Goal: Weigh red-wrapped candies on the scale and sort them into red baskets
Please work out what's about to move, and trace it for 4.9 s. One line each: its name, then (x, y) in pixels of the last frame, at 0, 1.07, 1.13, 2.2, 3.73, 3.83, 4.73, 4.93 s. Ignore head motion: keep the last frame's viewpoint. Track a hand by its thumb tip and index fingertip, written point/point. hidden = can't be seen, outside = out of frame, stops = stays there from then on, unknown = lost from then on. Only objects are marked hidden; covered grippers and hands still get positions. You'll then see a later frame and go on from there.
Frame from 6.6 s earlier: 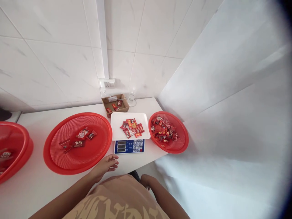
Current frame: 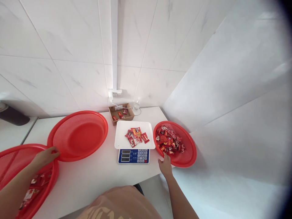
large red mesh basket: (78, 136) (83, 155) (83, 155) (83, 155) (83, 155) (83, 155) (84, 146) (86, 145)
large red and yellow candy packet: (136, 132) (136, 132) (136, 132) (136, 132) (136, 133) (135, 134) (92, 153) (92, 153)
dark red candy packet: (129, 134) (128, 131) (126, 132) (94, 141) stops
left hand: (59, 152)/(58, 153) (129, 134)/(132, 130) (127, 133)/(129, 129) (104, 174)/(112, 159) (101, 175)/(110, 161) (101, 175)/(110, 161) (102, 162)/(106, 153) (108, 159)/(108, 150)
right hand: (160, 159)/(162, 152) (147, 143)/(146, 137) (147, 142)/(146, 136) (141, 144)/(138, 138) (137, 140)/(133, 133) (138, 139)/(134, 134) (161, 148)/(159, 150) (160, 148)/(158, 150)

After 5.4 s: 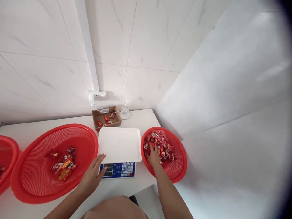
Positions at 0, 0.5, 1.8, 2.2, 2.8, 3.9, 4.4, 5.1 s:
large red mesh basket: (56, 162) (56, 162) (56, 162) (56, 162) (56, 162) (54, 162) (52, 156) (52, 156)
left hand: (105, 166)/(106, 156) (118, 163)/(121, 157) (114, 154)/(106, 146) (115, 161)/(110, 155) (119, 164)/(119, 162) (93, 176)/(87, 165) (93, 182)/(83, 170) (143, 176)/(140, 170)
right hand: (148, 153)/(150, 143) (157, 155)/(158, 151) (149, 154)/(148, 152) unknown

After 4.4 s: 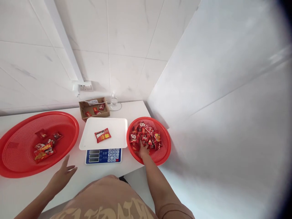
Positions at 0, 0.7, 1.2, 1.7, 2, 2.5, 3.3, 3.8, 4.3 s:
handful of red candies: hidden (149, 149) (133, 163) (123, 164) (117, 161) (103, 171) (92, 174) stops
pale pink candy: hidden hidden hidden hidden hidden hidden (103, 168) (105, 159) (110, 135)
left hand: (76, 165)/(68, 156) (121, 158)/(121, 155) (128, 148)/(131, 151) (109, 142)/(109, 142) (109, 151)/(115, 157) (105, 162)/(107, 165) (98, 164)/(97, 165) (97, 162)/(97, 163) (96, 164)/(96, 168)
right hand: (135, 151)/(141, 141) (148, 146)/(149, 144) (131, 160)/(132, 153) (121, 160)/(122, 151) (117, 155)/(121, 148) (106, 162)/(105, 159) (111, 146)/(113, 144) (101, 160)/(105, 160) (92, 171)/(94, 163)

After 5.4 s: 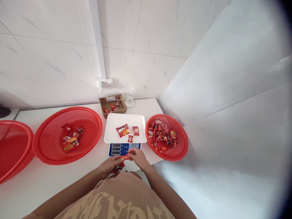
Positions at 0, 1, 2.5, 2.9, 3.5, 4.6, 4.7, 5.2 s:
small red-orange candy: (126, 158) (125, 139) stops
right hand: (127, 154)/(128, 152) (124, 162)/(126, 162) unknown

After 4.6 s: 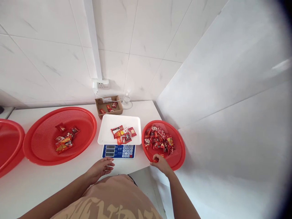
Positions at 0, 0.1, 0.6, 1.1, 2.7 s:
few small red candies: hidden hidden (157, 155) (124, 163) (121, 166)
left hand: (115, 160)/(113, 160) (114, 160)/(113, 160) (116, 159)/(115, 159) (120, 164)/(119, 165) (120, 165)/(118, 165)
right hand: (151, 163)/(155, 161) (151, 163)/(154, 162) (151, 153)/(152, 156) (119, 164)/(118, 158) (118, 168)/(118, 172)

